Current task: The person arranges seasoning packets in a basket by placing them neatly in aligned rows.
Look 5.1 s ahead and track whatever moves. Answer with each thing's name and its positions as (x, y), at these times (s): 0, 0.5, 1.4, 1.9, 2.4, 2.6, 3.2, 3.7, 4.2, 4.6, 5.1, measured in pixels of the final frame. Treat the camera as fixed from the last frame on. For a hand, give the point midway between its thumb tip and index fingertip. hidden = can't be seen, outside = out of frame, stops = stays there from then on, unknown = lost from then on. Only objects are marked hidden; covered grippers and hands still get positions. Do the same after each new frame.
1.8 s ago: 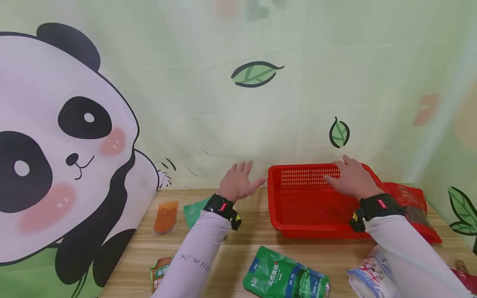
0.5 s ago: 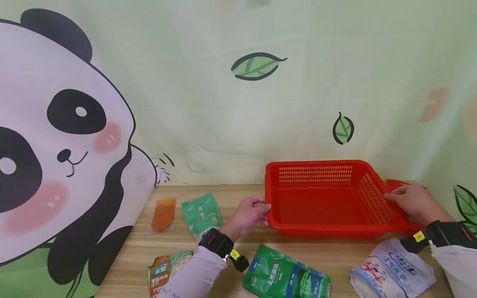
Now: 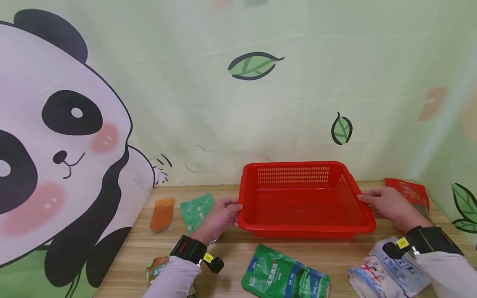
red plastic basket: (302, 199) (285, 199) stops
left hand: (240, 200) (226, 200) (226, 199) (240, 204) (256, 226) (254, 226) stops
right hand: (346, 193) (329, 192) (330, 190) (331, 192) (335, 192) (338, 192) (355, 189) (375, 189) (392, 200) (396, 201) (396, 203)

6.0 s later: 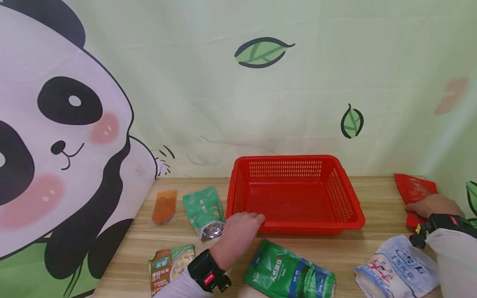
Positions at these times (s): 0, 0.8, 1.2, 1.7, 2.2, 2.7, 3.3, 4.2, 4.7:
red dried chili packet: (422, 204) (422, 204) (422, 203) (418, 197) (409, 192) (399, 187) (385, 178) (355, 178) (339, 182)
left hand: (256, 223) (255, 222) (255, 221) (256, 222) (256, 222) (255, 221) (256, 221) (259, 222) (276, 220)
right hand: (405, 203) (406, 203) (407, 203) (404, 199) (396, 195) (387, 190) (373, 183) (346, 184) (331, 188)

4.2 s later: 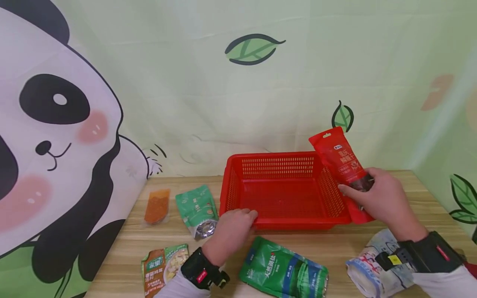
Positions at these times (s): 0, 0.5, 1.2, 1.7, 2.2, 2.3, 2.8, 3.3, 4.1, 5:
red dried chili packet: (345, 174) (330, 178) (310, 184) (302, 188) (299, 188) (299, 188) (298, 191) (296, 196) (307, 218) (317, 189)
left hand: (252, 219) (269, 217) (302, 189) (303, 184) (301, 183) (301, 183) (298, 185) (293, 190) (306, 207) (282, 209)
right hand: (337, 180) (323, 184) (307, 192) (301, 197) (300, 199) (300, 199) (298, 202) (301, 197) (296, 192) (308, 166)

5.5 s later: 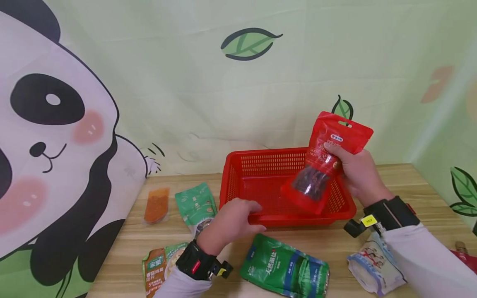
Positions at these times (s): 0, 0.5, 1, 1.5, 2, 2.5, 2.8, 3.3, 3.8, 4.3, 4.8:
red dried chili packet: (323, 163) (320, 153) (320, 155) (317, 160) (319, 163) (320, 166) stops
right hand: (322, 142) (318, 140) (314, 147) (309, 152) (309, 156) (311, 161) (311, 163) stops

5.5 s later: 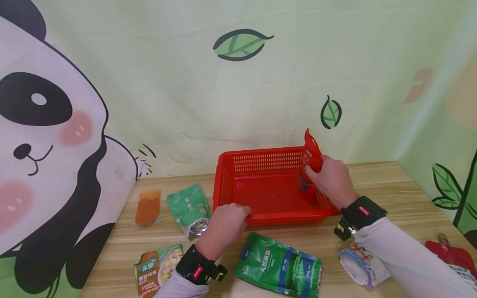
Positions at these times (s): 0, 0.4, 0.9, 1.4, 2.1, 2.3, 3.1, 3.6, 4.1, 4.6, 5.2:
white and blue salt bag: (374, 259) (374, 259) (374, 259) (374, 259) (377, 252) (377, 252) (376, 250) (378, 249) (376, 246) (373, 242) (366, 236)
left hand: (246, 214) (244, 214) (244, 214) (244, 215) (243, 214) (244, 214) (244, 214) (244, 214) (244, 214) (245, 215) (268, 219)
right hand: (304, 168) (307, 173) (319, 198) (341, 237) (352, 254) (352, 254) (352, 253) (353, 253) (351, 250) (348, 245) (338, 242)

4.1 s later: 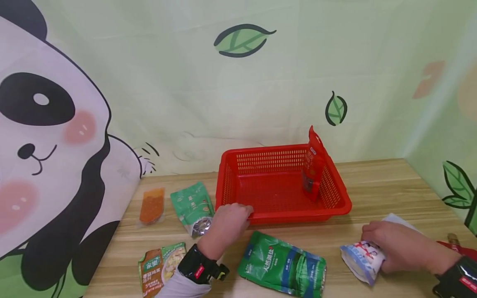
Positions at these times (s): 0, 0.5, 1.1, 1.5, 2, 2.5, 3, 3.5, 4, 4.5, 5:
white and blue salt bag: (383, 248) (380, 243) (373, 237) (367, 235) (361, 232) (353, 233) (349, 234) (342, 229) (333, 222) (323, 213) (335, 217)
left hand: (247, 213) (249, 214) (271, 218) (293, 236) (304, 232) (317, 232) (316, 233) (310, 230) (303, 225) (295, 219) (303, 226)
right hand: (357, 250) (354, 246) (343, 242) (336, 240) (330, 238) (323, 239) (319, 242) (314, 233) (317, 225) (343, 220) (331, 203)

